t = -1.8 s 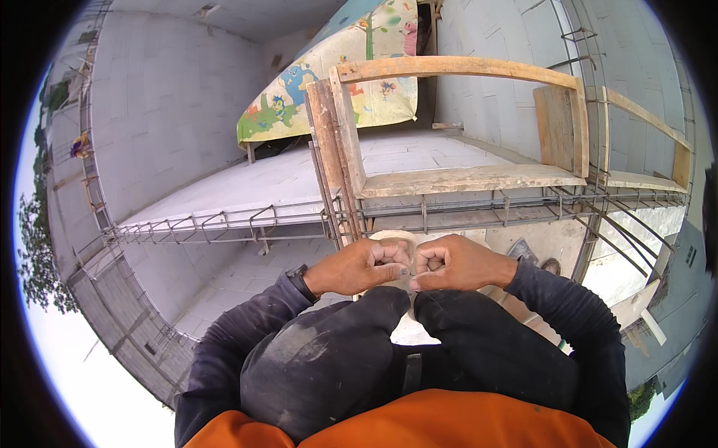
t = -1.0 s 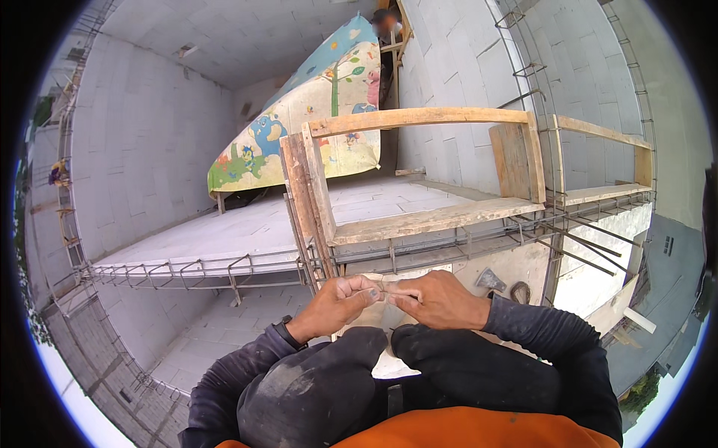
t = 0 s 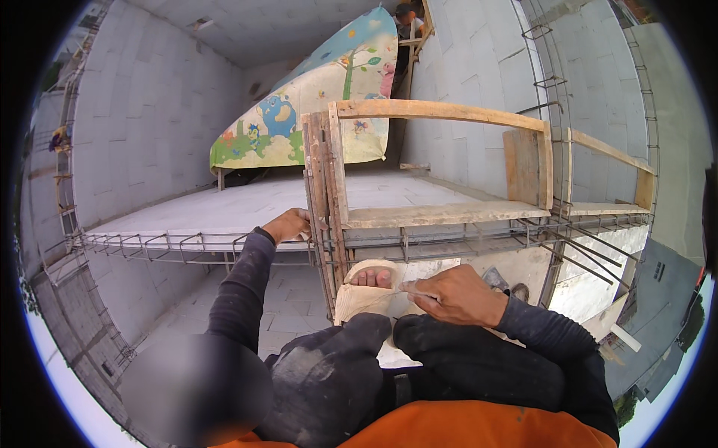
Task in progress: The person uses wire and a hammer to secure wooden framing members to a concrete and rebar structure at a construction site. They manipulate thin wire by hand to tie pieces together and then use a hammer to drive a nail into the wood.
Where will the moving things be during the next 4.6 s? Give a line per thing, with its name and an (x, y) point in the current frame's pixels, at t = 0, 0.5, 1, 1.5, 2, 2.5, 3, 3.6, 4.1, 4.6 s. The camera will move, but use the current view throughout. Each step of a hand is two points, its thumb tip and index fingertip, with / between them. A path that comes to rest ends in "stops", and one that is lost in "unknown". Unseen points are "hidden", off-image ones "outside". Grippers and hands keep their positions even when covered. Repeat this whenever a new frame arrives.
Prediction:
thin tie wire: (393, 292) (399, 293) (468, 249) (487, 268) (476, 259) (467, 281) (461, 291) (455, 295) stops
left hand: (312, 230)/(324, 227) (308, 227)/(322, 226) (313, 189)/(292, 165) (344, 176)/(305, 148) (321, 164)/(301, 155) (334, 203)/(352, 200) (352, 196)/(346, 195) (348, 203)/(350, 197) (354, 205)/(357, 203) (353, 207)/(354, 204)
right hand: (417, 298)/(412, 290) (420, 299)/(418, 294) (480, 254)/(476, 248) (506, 265)/(500, 262) (493, 262)/(487, 262) (483, 284)/(477, 282) (474, 295)/(470, 293) stops

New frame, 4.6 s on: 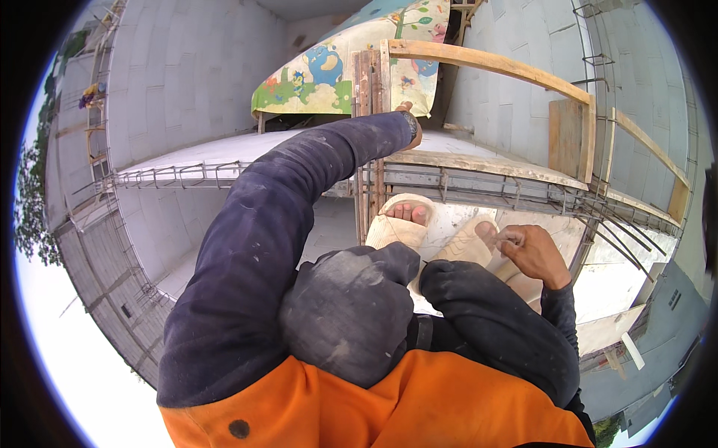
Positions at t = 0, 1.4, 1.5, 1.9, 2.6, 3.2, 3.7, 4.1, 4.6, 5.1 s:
thin tie wire: (485, 239) (484, 242) (485, 239) (487, 251) (486, 246) (496, 249) (508, 239) (491, 240) (494, 247) (497, 248)
rectangular wooden frame: (491, 112) (471, 106) (479, 103) (494, 113) (490, 111) (481, 112) (504, 123) (519, 107) (514, 96) (491, 90)
left hand: (394, 145)/(395, 143) (346, 109)/(362, 124) (350, 106)/(365, 123) (343, 111)/(342, 117) (354, 121)/(359, 121) (358, 116)/(358, 114) (342, 101)/(344, 103) (366, 75)/(349, 62) (374, 83)/(352, 61) (375, 84)/(345, 64)
right hand: (503, 245)/(502, 243) (500, 244)/(499, 242) (503, 243)/(501, 239) (500, 260)/(498, 258) (504, 252)/(501, 251) (505, 255)/(503, 256) (512, 249)/(509, 250) (493, 254)/(488, 254) (499, 258)/(493, 260) (501, 253)/(497, 256)

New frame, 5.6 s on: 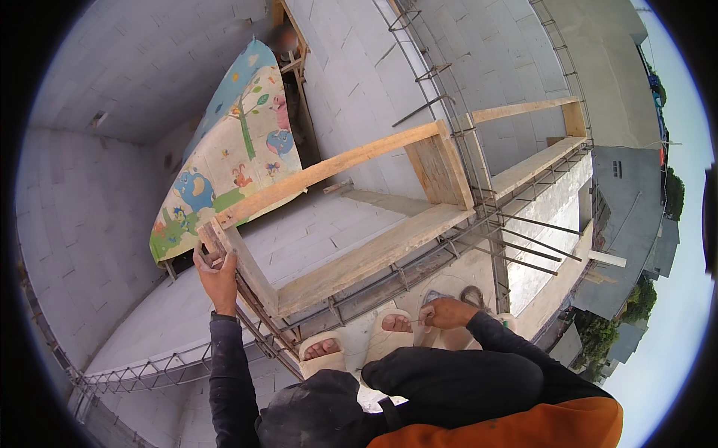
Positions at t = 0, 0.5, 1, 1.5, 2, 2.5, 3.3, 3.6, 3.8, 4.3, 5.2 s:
thin tie wire: (418, 317) (419, 319) (412, 328) (406, 324) (405, 325) (422, 319) hidden hidden hidden hidden hidden
left hand: (231, 253)/(201, 241) (229, 252)/(201, 240) (228, 248)/(191, 235) (236, 261)/(200, 240) (225, 254)/(222, 244) (214, 246)/(223, 242) (214, 249)/(224, 243) (214, 248)/(223, 246) (215, 248)/(225, 245) (205, 240)/(227, 242) (270, 285)/(258, 284)
right hand: (425, 322)/(423, 324) (426, 327)/(424, 329) (426, 331)/(424, 332) (416, 327)/(409, 328) (415, 330)/(411, 327) (427, 322)/(435, 317) (436, 166)/(457, 151) (440, 166)/(454, 158) (443, 167)/(456, 160) (445, 166)/(460, 159) (441, 162)/(456, 154)

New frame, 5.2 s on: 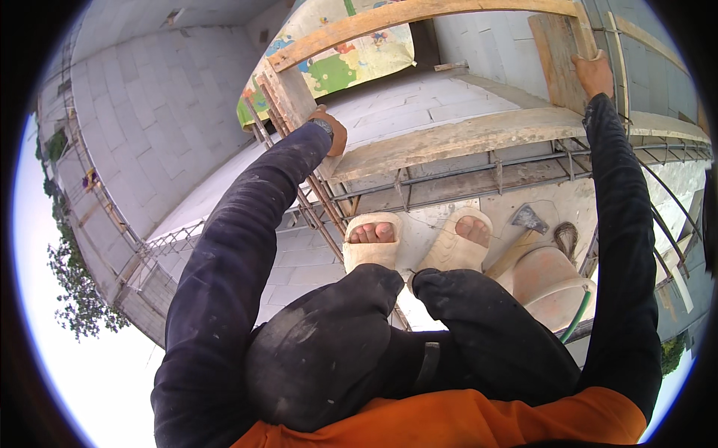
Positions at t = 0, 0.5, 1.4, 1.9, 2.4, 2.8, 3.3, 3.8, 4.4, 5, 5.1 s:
thin tie wire: hidden hidden hidden hidden hidden hidden (453, 112) (449, 118) (460, 157) (433, 175) (433, 178)
rectangular wooden frame: (438, 74) (434, 78) (442, 73) (436, 75) (450, 70) (453, 74) (437, 77) stops
left hand: (340, 145)/(328, 144) (342, 146)/(330, 143) (339, 145)/(334, 143) (343, 153)/(342, 146) (351, 150)/(352, 143) (357, 145)/(356, 142) (433, 168)/(452, 158) (407, 163)/(420, 148) (414, 186)/(411, 174) (402, 184)/(397, 173) (403, 187)/(398, 177)
right hand: (575, 54)/(593, 55) (576, 55)/(594, 54) (579, 73)/(606, 66) (478, 145)/(482, 123) (457, 234)/(461, 215) (457, 223)/(465, 217) (469, 77)/(474, 79) (504, 82)/(514, 84) (488, 109)/(521, 83) (456, 191)/(464, 178) (459, 191)/(467, 178)

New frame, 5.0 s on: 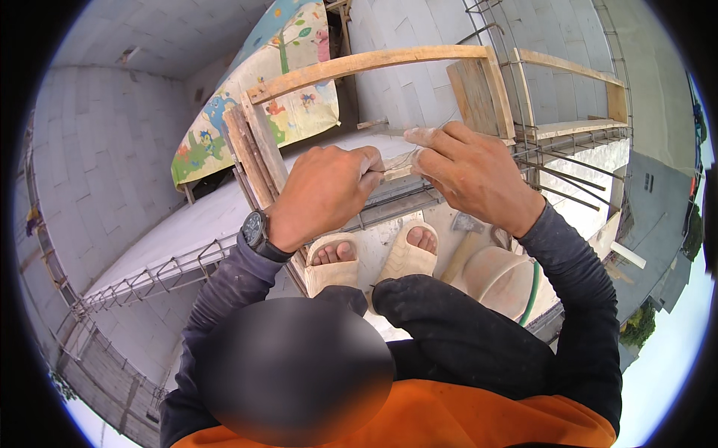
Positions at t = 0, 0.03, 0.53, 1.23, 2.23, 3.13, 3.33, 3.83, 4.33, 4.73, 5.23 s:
thin tie wire: (399, 165) (399, 167) (394, 178) (395, 164) (391, 171) (401, 176) (394, 172) (394, 181) (395, 163) (388, 182) (397, 183)
left hand: (374, 178)/(368, 172) (374, 181)/(368, 176) (379, 193)/(378, 187) (377, 174)/(372, 167) (382, 176)/(383, 184) (384, 188)/(383, 196) (386, 183)/(382, 184) (385, 205)/(384, 208) (385, 172)/(382, 173) (391, 204)/(393, 214) (383, 196)/(377, 193)
right hand: (419, 169)/(425, 158) (421, 170)/(425, 159) (412, 194)/(408, 174) (415, 178)/(400, 175) (408, 177)/(396, 172) (415, 179)/(418, 166) (403, 173)/(396, 169) (401, 183)/(396, 177) (412, 174)/(401, 166) (413, 189)/(401, 180) (401, 178)/(415, 158)

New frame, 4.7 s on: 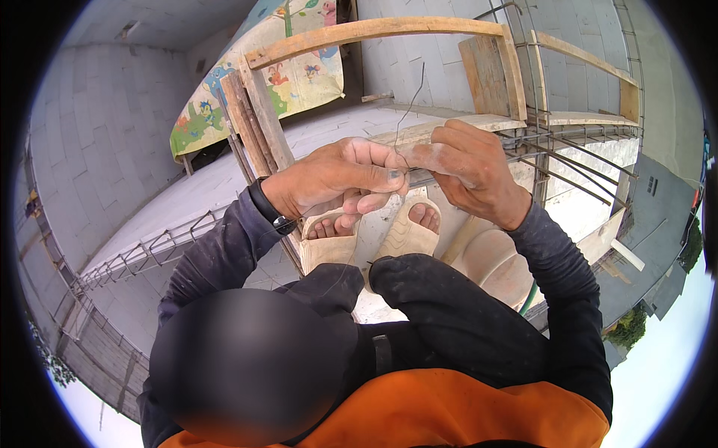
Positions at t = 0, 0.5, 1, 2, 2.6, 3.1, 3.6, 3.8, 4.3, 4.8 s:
thin tie wire: (398, 151) (407, 153) (411, 158) (409, 183) (367, 128) (284, 57) hidden hidden hidden hidden
left hand: (400, 175)/(401, 187) (391, 167)/(384, 163) (399, 167)/(395, 178) (405, 195)/(398, 201) (370, 143)/(364, 147) (190, 10)/(216, 3) (168, 87)/(179, 78) (201, 112)/(207, 107) (237, 117)/(248, 118) (233, 126)/(240, 135)
right hand: (425, 161)/(413, 150) (413, 148)/(429, 128) (423, 165)/(409, 151) (413, 159)/(404, 167) (398, 133)/(375, 99) outside (616, 29)/(610, 34) (553, 82)/(556, 87) (349, 89)/(360, 86) (309, 112)/(306, 110)

